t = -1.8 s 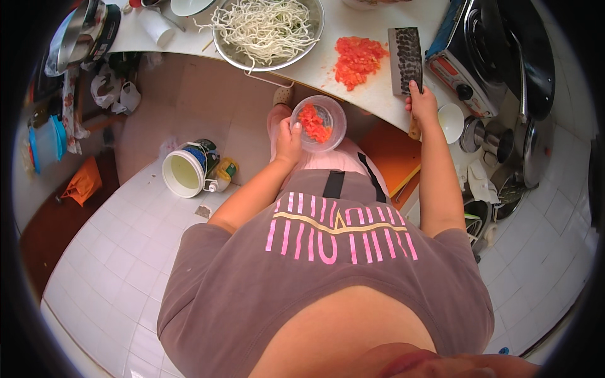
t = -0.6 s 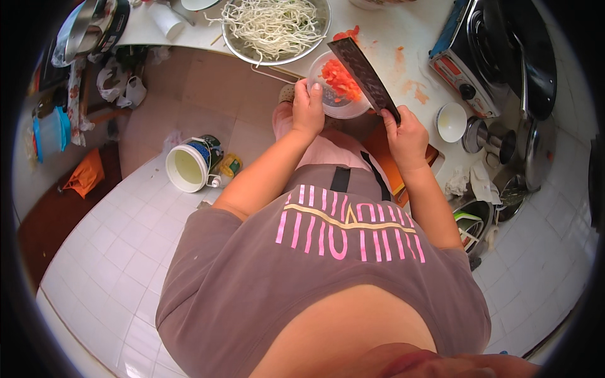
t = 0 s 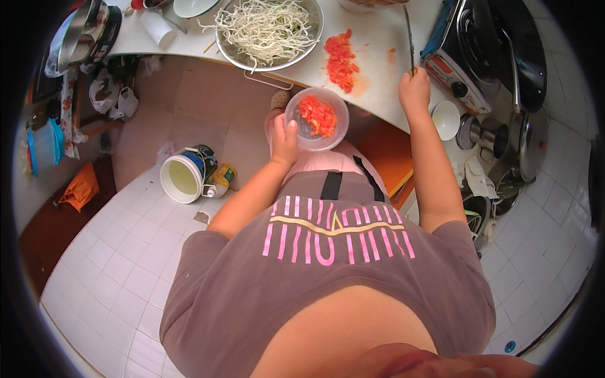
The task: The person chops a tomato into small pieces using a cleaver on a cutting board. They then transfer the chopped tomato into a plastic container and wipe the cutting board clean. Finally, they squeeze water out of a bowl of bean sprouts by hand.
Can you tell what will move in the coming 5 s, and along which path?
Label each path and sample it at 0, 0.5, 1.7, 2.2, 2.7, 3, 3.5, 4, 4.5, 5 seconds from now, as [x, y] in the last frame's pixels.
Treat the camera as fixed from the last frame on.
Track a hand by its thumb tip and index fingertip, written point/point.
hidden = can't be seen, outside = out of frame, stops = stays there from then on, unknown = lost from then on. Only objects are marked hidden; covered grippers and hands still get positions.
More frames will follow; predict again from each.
cleaver with wooden handle: [411, 49] [404, 40] [405, 44] [405, 44] [405, 44] [403, 42] [439, 120] [460, 249] [453, 245] [458, 243]
clear round plastic container: [317, 119] [315, 130] [325, 118] [316, 118] [314, 122] [298, 130] [294, 106] [344, 78] [336, 76] [315, 73]
chopped tomato: [318, 115] [315, 127] [324, 117] [316, 118] [313, 122] [297, 128] [291, 102] [336, 72] [329, 68] [310, 66]
left hand: [292, 122]/[290, 116] [296, 132]/[292, 126] [305, 116]/[303, 114] [300, 116]/[298, 112] [292, 122]/[292, 117] [276, 130]/[278, 124] [270, 105]/[278, 97] [330, 63]/[335, 62] [319, 62]/[324, 57] [290, 64]/[300, 56]
right hand: [406, 74]/[415, 68] [394, 63]/[403, 51] [331, 56]/[341, 44] [331, 102]/[336, 92] [368, 92]/[376, 83] [400, 79]/[410, 67] [418, 153]/[413, 149] [437, 245]/[434, 235] [443, 239]/[437, 238] [437, 233]/[444, 238]

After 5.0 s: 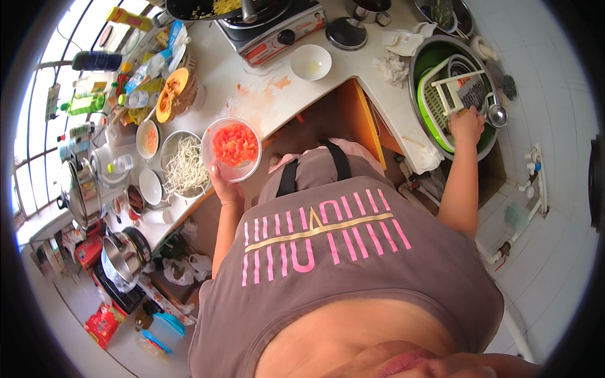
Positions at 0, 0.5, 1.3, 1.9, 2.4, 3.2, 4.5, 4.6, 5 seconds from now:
clear round plastic container: [232, 150] [232, 173] [225, 204] [230, 210] [255, 208] [267, 213] [230, 224] [228, 227] [224, 228]
chopped tomato: [235, 145] [234, 165] [226, 197] [230, 203] [254, 200] [265, 206] [228, 218] [227, 220] [223, 222]
crumpled white paper towel: [390, 69] [388, 63] [291, 75] [236, 94] [220, 119] [239, 113] [307, 122] [300, 132] [270, 160]
left hand: [212, 167]/[218, 153] [214, 192]/[219, 177] [209, 222]/[213, 206] [214, 226]/[219, 212] [240, 226]/[242, 211] [254, 234]/[256, 219] [218, 243]/[221, 227] [215, 244]/[218, 228] [211, 245]/[213, 229]
right hand: [451, 112]/[462, 107] [385, 71]/[393, 60] [288, 84]/[299, 76] [240, 95]/[235, 90] [227, 126]/[222, 122] [247, 113]/[239, 112] [313, 110]/[303, 111] [302, 119]/[293, 120] [266, 146]/[261, 150]

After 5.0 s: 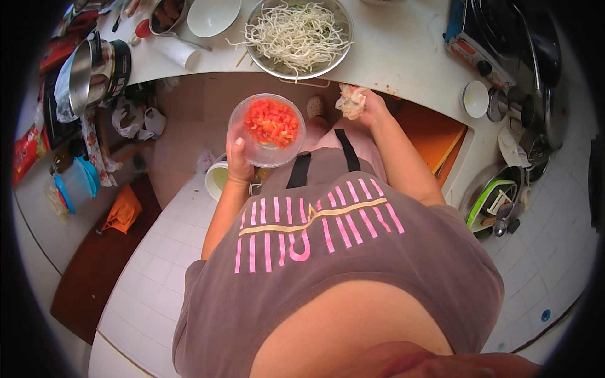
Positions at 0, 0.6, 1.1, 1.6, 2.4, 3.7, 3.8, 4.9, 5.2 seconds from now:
clear round plastic container: [268, 130] [275, 124] [276, 123] [276, 119] [275, 122] [285, 117] [285, 117] [375, 66] [381, 58]
chopped tomato: [271, 123] [279, 116] [280, 116] [281, 112] [279, 115] [291, 109] [290, 110] [372, 66] [378, 57]
crumpled white paper towel: [351, 101] [418, 107] [390, 88] [361, 84] [417, 76] [433, 99] [435, 101] [469, 148] [477, 161]
single bean sprout: [431, 30] [431, 30] [431, 30] [431, 30] [431, 30] [431, 30] [431, 30] [431, 30] [433, 54]
left hand: [239, 139]/[247, 118] [246, 132]/[254, 111] [247, 129]/[256, 109] [247, 126]/[257, 105] [245, 129]/[254, 108] [255, 124]/[264, 102] [255, 124]/[264, 102] [357, 68]/[355, 70] [365, 59]/[360, 61]
right hand: [356, 87]/[348, 84] [423, 103]/[422, 95] [390, 88]/[387, 84] [371, 77]/[367, 71] [409, 75]/[425, 68] [426, 101]/[430, 99] [430, 103]/[434, 101] [415, 44]/[417, 37] [425, 49]/[429, 49]

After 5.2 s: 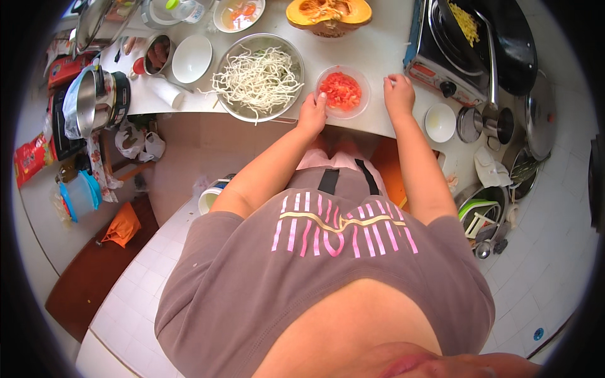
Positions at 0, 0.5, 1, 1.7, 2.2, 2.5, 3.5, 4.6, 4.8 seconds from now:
single bean sprout: [391, 81] [328, 79] [333, 80] hidden hidden hidden hidden hidden hidden
left hand: [325, 94]/[323, 96] [343, 95]/[348, 86] [339, 97]/[350, 99] [258, 100]/[255, 80] [255, 94]/[258, 77] [261, 88]/[261, 71] [263, 72]/[238, 70] [271, 94]/[251, 60] [278, 102]/[258, 57]
right hand: [385, 77]/[390, 77] [341, 120]/[352, 124] [339, 106]/[338, 99] [273, 80]/[278, 81] [272, 101]/[268, 65] [277, 97]/[269, 66] [266, 89]/[260, 56] [274, 92]/[258, 67] [275, 69]/[266, 58]

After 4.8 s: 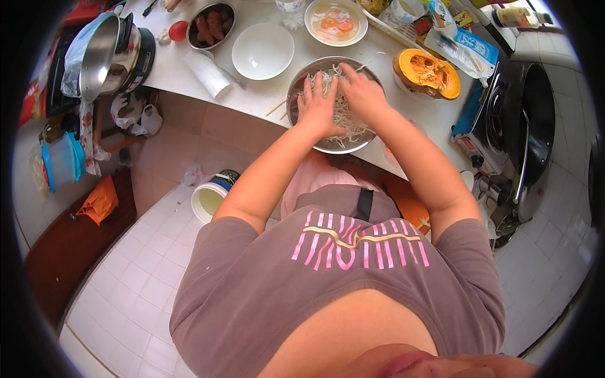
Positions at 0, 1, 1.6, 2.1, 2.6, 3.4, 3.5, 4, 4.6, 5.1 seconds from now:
handful of bean sprouts: [337, 102] [337, 103] [338, 105] [341, 104] [339, 105] [345, 111] [347, 113] [346, 114] [366, 133] [350, 111]
left hand: [342, 133]/[337, 79] [331, 110]/[336, 98] [327, 129]/[335, 85] [335, 114]/[337, 87] [329, 116]/[332, 91] [340, 117]/[346, 94] [345, 119]/[350, 95] [322, 87]/[341, 82] [348, 115]/[362, 105] [335, 109]/[332, 94]
right hand: [348, 98]/[342, 83] [342, 110]/[340, 94] [348, 123]/[348, 87] [336, 114]/[343, 88] [336, 96]/[343, 94] [346, 90]/[340, 94] [345, 87]/[336, 95] [350, 96]/[334, 92] [357, 106]/[349, 104] [346, 89]/[347, 82]

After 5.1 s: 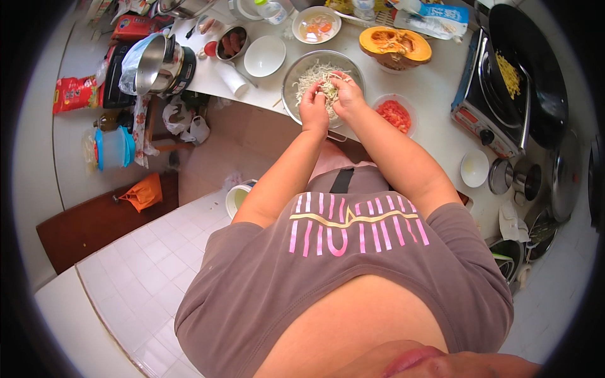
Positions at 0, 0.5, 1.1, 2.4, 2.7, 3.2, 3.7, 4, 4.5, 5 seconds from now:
handful of bean sprouts: [329, 91] [325, 97] [331, 99] [317, 89] [314, 87] [316, 94] [316, 96] [315, 89] [386, 114] [395, 122]
left hand: [322, 94]/[320, 83] [317, 97]/[318, 94] [323, 122]/[327, 112] [318, 95]/[316, 84] [303, 74]/[317, 74] [316, 84]/[311, 80] [314, 80]/[317, 81] [303, 71]/[318, 77] [384, 99]/[391, 97] [397, 111]/[404, 112]
right hand: [331, 77]/[332, 72] [340, 71]/[331, 74] [348, 90]/[344, 83] [323, 96]/[320, 82] [314, 95]/[314, 75] [331, 97]/[329, 86] [317, 90]/[317, 77] [316, 90]/[315, 76] [394, 99]/[390, 93] [408, 106]/[401, 112]

